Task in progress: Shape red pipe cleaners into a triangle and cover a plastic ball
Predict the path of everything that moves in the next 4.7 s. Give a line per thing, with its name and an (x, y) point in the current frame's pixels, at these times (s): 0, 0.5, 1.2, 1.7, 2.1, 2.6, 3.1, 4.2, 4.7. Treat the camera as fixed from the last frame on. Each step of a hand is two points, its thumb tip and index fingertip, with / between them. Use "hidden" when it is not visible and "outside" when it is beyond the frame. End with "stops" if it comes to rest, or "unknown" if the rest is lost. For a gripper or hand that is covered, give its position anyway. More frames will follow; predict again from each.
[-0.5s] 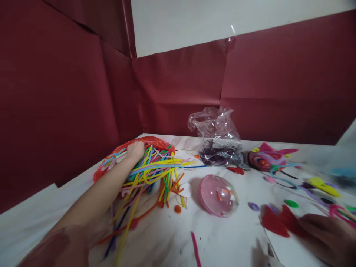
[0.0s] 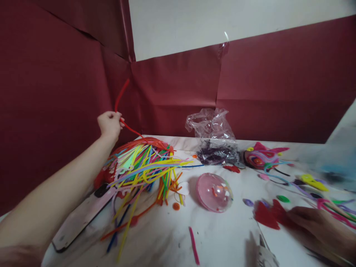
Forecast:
long red pipe cleaner: (125, 125) (228, 201) (271, 201) (273, 199) (245, 239) (226, 219) (220, 209) (236, 211) (246, 206)
red pipe cleaner triangle: (265, 216) (265, 216) (265, 216) (265, 216) (265, 216) (268, 210) hidden (307, 258) (307, 258)
left hand: (119, 114)/(124, 117) (209, 153)/(213, 156) (253, 172)/(253, 175) (259, 180)/(256, 185) unknown

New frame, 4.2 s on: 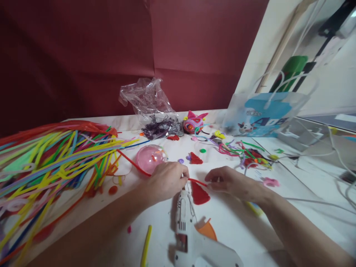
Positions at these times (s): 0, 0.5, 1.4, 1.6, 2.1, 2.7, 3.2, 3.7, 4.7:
long red pipe cleaner: (161, 177) (169, 169) (181, 162) (180, 162) (179, 163) (177, 164) (177, 164) (180, 163) (188, 152)
left hand: (184, 177)/(188, 183) (195, 175)/(198, 181) (189, 168)/(190, 172) (188, 168)/(188, 172) (185, 170)/(187, 174) (184, 174)/(188, 178) (183, 174)/(187, 179) (187, 169)/(189, 174) (215, 157)/(213, 163)
right hand: (210, 186)/(207, 186) (206, 186)/(209, 192) (203, 186)/(208, 193) (201, 187)/(205, 192) (204, 190)/(203, 191) (204, 190)/(203, 192) (204, 190)/(203, 191) (201, 182)/(207, 188) (218, 164)/(220, 169)

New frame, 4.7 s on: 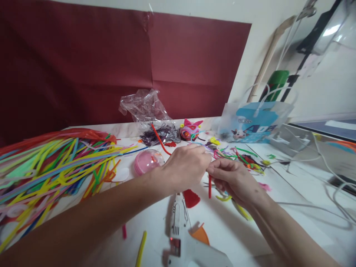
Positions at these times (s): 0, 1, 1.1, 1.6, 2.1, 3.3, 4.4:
long red pipe cleaner: (181, 159) (185, 172) (185, 172) (191, 185) (223, 169) (183, 172) (169, 160)
left hand: (205, 163)/(204, 168) (216, 164)/(217, 167) (215, 164)/(217, 167) (222, 159)/(221, 154) (240, 163)/(239, 175) (190, 169)/(191, 180) (174, 161)/(176, 169)
right hand: (207, 169)/(210, 174) (216, 168)/(219, 174) (216, 168)/(220, 174) (228, 160)/(228, 160) (263, 146)/(261, 149) (198, 149)/(194, 150) (190, 161)/(192, 170)

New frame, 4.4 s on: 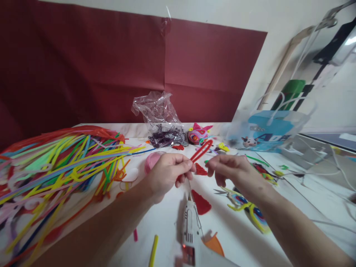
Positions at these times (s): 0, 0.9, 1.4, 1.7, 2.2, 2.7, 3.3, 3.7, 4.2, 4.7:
long red pipe cleaner: (189, 164) (197, 175) (204, 194) (204, 194) (206, 198) (204, 209) (210, 217) (210, 217) (197, 189) (214, 196)
left hand: (195, 165)/(196, 174) (201, 174)/(203, 183) (211, 182)/(205, 188) (212, 184)/(206, 188) (217, 184)/(206, 189) (215, 198)/(210, 203) (223, 203)/(217, 205) (224, 202)/(213, 203) (203, 168)/(199, 175) (205, 174)/(199, 181)
right hand: (211, 167)/(211, 176) (203, 188)/(201, 193) (210, 172)/(212, 176) (209, 174)/(213, 178) (209, 177)/(214, 182) (220, 168)/(220, 177) (222, 169)/(223, 177) (222, 167)/(225, 178) (202, 182)/(200, 189) (210, 178)/(209, 187)

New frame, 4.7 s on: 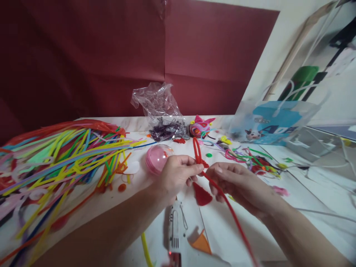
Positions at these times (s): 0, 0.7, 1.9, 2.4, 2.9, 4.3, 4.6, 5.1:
long red pipe cleaner: (215, 186) (226, 222) (196, 208) (199, 209) (197, 210) (198, 213) (199, 213) (201, 214)
red pipe cleaner triangle: (202, 195) (202, 195) (215, 172) (209, 179) (209, 180) (209, 183) stops
left hand: (206, 164)/(200, 171) (206, 166)/(203, 171) (196, 162)/(198, 161) (198, 169)/(205, 162) (202, 166)/(206, 163) (200, 172)/(208, 165) (200, 172)/(207, 168) (203, 175)/(209, 168)
right hand: (211, 168)/(210, 177) (207, 188)/(215, 196) (219, 166)/(222, 171) (209, 173)/(214, 180) (209, 173)/(215, 180) (212, 179)/(214, 185) (213, 178)/(217, 185) (214, 181)/(217, 184)

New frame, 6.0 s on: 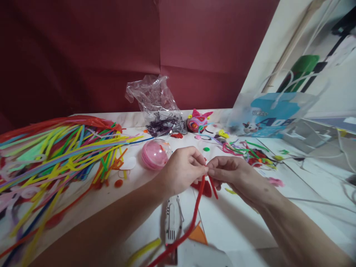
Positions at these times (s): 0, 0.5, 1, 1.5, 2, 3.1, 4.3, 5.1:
long red pipe cleaner: (196, 211) (191, 213) (194, 214) (205, 221) (209, 224) (206, 224) (185, 208) (182, 202)
left hand: (207, 170)/(206, 166) (205, 172)/(209, 168) (209, 175)/(207, 169) (215, 172)/(208, 167) (219, 174)/(209, 169) (224, 177)/(210, 171) (201, 162)/(207, 157) (192, 157)/(190, 159)
right hand: (206, 171)/(209, 175) (210, 172)/(213, 176) (212, 172)/(213, 176) (217, 166)/(214, 168) (217, 167)/(221, 176) (221, 170)/(221, 176) (211, 169)/(214, 177) (206, 167)/(207, 174)

